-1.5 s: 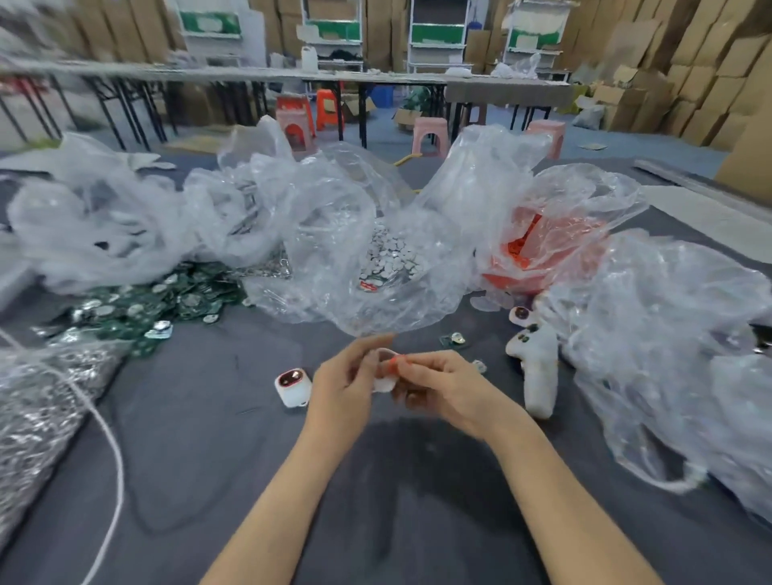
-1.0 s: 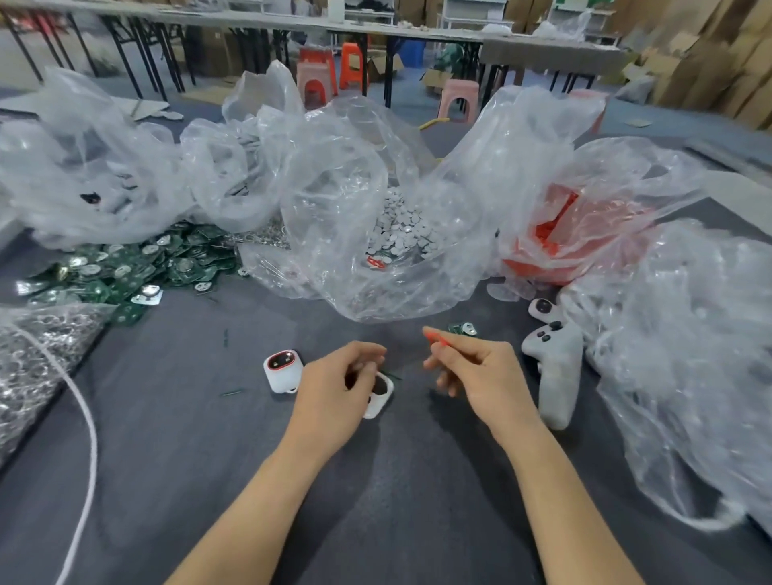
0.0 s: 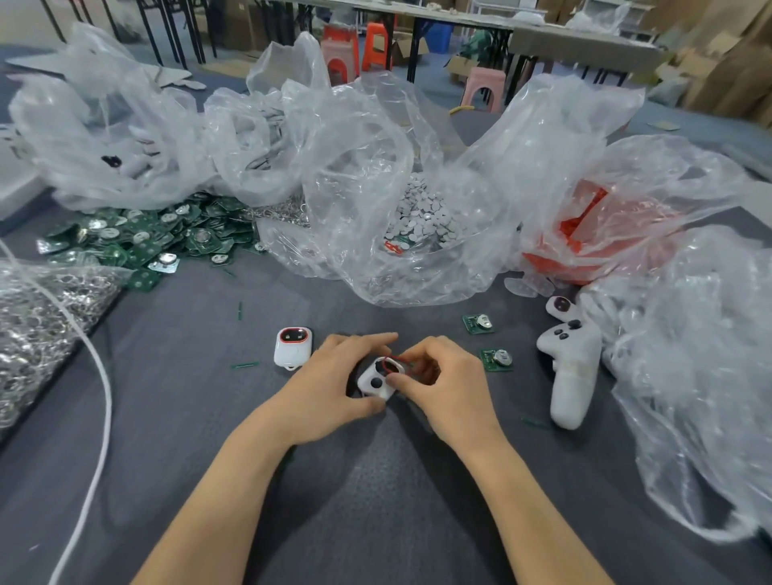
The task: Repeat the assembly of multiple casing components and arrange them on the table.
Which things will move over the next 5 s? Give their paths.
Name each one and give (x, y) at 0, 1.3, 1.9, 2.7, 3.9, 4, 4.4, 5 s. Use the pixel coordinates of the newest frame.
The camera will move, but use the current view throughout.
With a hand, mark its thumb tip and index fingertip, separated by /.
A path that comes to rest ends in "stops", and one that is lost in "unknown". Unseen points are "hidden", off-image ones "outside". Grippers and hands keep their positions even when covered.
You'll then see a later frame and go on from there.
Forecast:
left hand: (383, 401)/(399, 331) (372, 367)/(391, 355) (374, 369)/(389, 352) (376, 370)/(388, 353) (379, 371)/(388, 357) (379, 371)/(389, 358) (386, 376)/(384, 363) (386, 378)/(385, 350)
right hand: (384, 375)/(397, 364) (371, 386)/(392, 375) (387, 371)/(385, 355) (387, 369)/(385, 358) (389, 377)/(393, 375) (389, 376)/(394, 372) (401, 368)/(397, 367) (392, 382)/(388, 368)

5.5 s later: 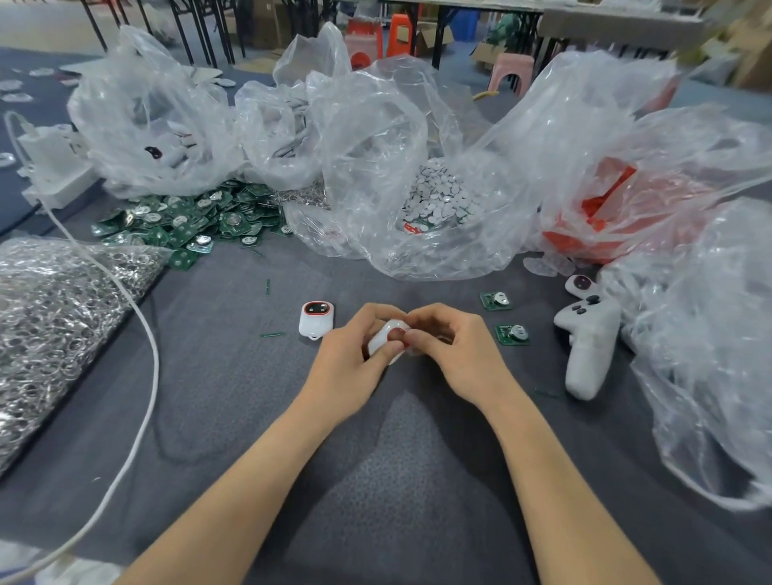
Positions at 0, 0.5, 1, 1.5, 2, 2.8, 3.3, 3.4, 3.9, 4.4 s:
white casing shell: (387, 339) (385, 335) (392, 325) (467, 316) (469, 350) (456, 343) (443, 331) (445, 333) stops
black oval face insert: hidden hidden hidden hidden hidden (519, 306) (464, 329) (475, 331) stops
left hand: (402, 338)/(407, 318) (399, 336)/(399, 308) (402, 326)/(402, 327) (459, 324)/(466, 322) (471, 338)/(468, 331) (463, 335)/(474, 324) (440, 326)/(461, 305) (441, 327)/(464, 309) (442, 332)/(465, 312) (441, 340)/(465, 307)
right hand: (401, 333)/(399, 327) (405, 332)/(398, 320) (405, 329)/(411, 323) (540, 295)/(540, 283) outside (526, 310)/(527, 295) (468, 341)/(471, 331) (486, 332)/(486, 325) (492, 338)/(482, 330) (473, 335)/(471, 322)

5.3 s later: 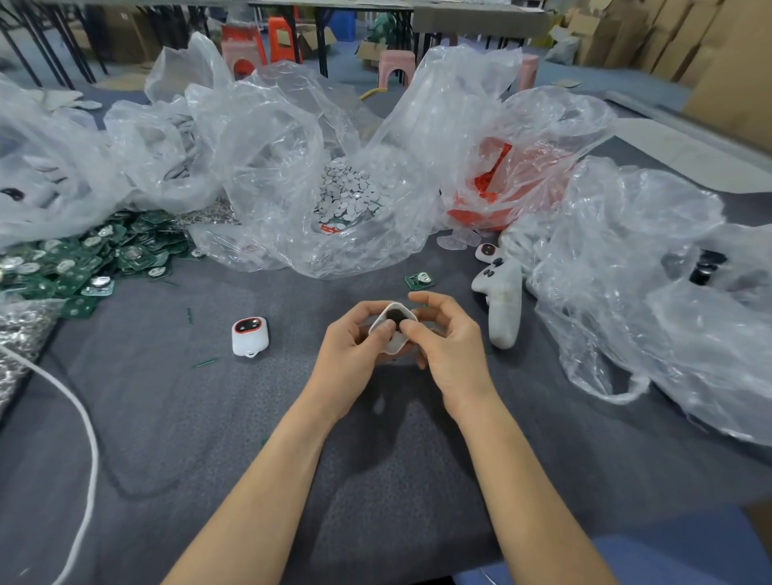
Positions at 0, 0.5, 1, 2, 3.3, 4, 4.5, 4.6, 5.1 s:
white casing shell: (393, 328) (398, 324) (401, 329) (350, 319) (342, 310) (338, 307) (348, 306) (351, 308) (360, 313)
black oval face insert: (396, 317) (399, 313) (404, 321) (350, 310) (340, 300) (330, 301) (338, 305) (341, 306) (351, 311)
left hand: (391, 324)/(404, 312) (408, 324)/(407, 307) (398, 324)/(404, 322) (347, 311)/(360, 301) (342, 297)/(348, 290) (328, 300)/(331, 286) (339, 305)/(342, 292) (340, 308)/(344, 293) (353, 310)/(357, 300)
right hand: (401, 323)/(407, 296) (406, 317)/(411, 298) (409, 322)/(411, 310) (380, 260)/(373, 266) (356, 232)/(352, 232) (381, 299)/(382, 289) (378, 303)/(382, 294) (377, 309)/(380, 297) (378, 311)/(380, 302)

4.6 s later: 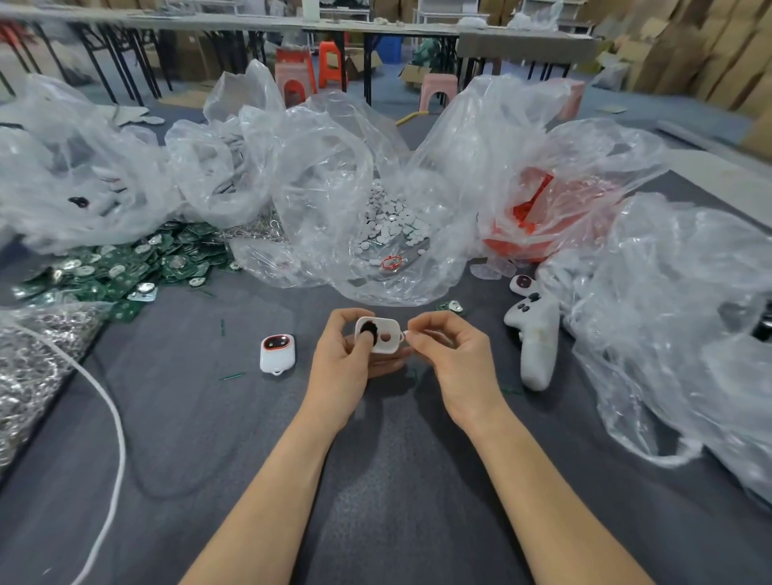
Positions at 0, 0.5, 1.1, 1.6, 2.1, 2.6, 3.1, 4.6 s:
white casing shell: (379, 334) (388, 341) (388, 337) (399, 345) (404, 350) (403, 354) (413, 358) (416, 360)
black oval face insert: (369, 332) (379, 337) (379, 336) (388, 343) (394, 349) (393, 353) (402, 359) hidden
translucent silicone pad: (486, 271) (486, 271) (486, 271) (486, 271) (486, 271) (486, 271) (486, 271) (416, 329)
left hand: (368, 333)/(374, 319) (381, 337)/(386, 327) (384, 339)/(386, 335) (389, 346)/(397, 339) (391, 350)/(403, 336) (396, 353)/(398, 338) (419, 369)/(408, 331) (407, 347)/(419, 331)
right hand: (405, 338)/(410, 327) (406, 340)/(409, 331) (400, 340)/(405, 335) (408, 339)/(417, 331) (414, 346)/(404, 329) (409, 346)/(405, 340) (416, 335)/(434, 330) (435, 330)/(429, 324)

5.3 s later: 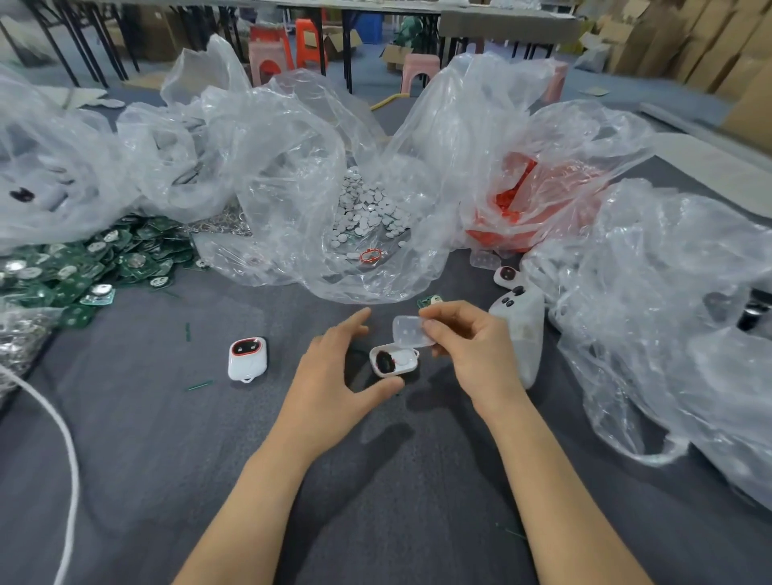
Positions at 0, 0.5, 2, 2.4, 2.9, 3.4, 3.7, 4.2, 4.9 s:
white casing shell: (394, 359) (394, 359) (394, 359) (394, 359) (391, 362) (390, 361) (389, 360) (387, 359) (361, 358)
translucent silicone pad: (413, 330) (390, 343) (392, 354) (392, 357) (390, 359) (391, 360) (390, 361) (388, 359) (359, 357)
left hand: (399, 381)/(374, 307) (377, 351)/(385, 325) (388, 377)/(380, 306) (389, 378)/(379, 307) (391, 379)/(381, 353) (392, 381)/(382, 370) (391, 379)/(384, 370) (388, 378)/(386, 370) (169, 307)/(175, 280)
right hand: (422, 322)/(419, 313) (383, 339)/(390, 319) (400, 340)/(402, 334) (399, 345)/(398, 338) (399, 351)/(395, 346) (401, 359)/(401, 353) (405, 363)/(401, 363) (395, 357)/(400, 357) (373, 372)/(370, 361)

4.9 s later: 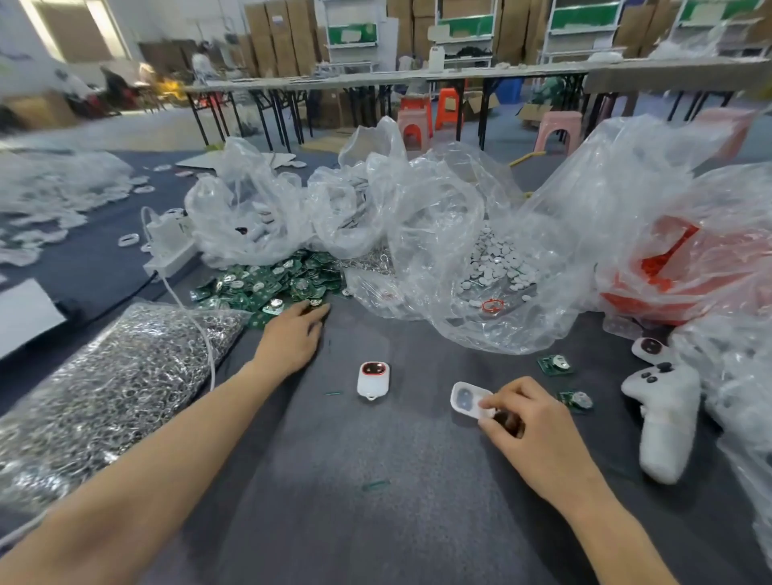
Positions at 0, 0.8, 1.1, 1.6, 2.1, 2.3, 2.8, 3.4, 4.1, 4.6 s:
green circuit board: hidden hidden hidden (352, 350) (343, 332) (460, 367) (492, 380) (508, 381) (517, 385) (493, 406)
left hand: (317, 324)/(323, 303) (331, 304)/(307, 300) (313, 304)/(311, 310) (342, 330)/(325, 313) (358, 335)/(350, 318) (448, 368)/(464, 343) (468, 386)/(476, 372) (486, 416)/(480, 357) (479, 428)/(482, 353) (480, 429)/(475, 353)
right hand: (480, 418)/(479, 406) (490, 418)/(484, 417) (489, 419)/(482, 418) (495, 412)/(488, 413) (497, 405)/(488, 405) (503, 383)/(501, 371) (497, 387)/(494, 378) (514, 381)/(516, 350) (515, 384)/(516, 370) (505, 397)/(504, 392)

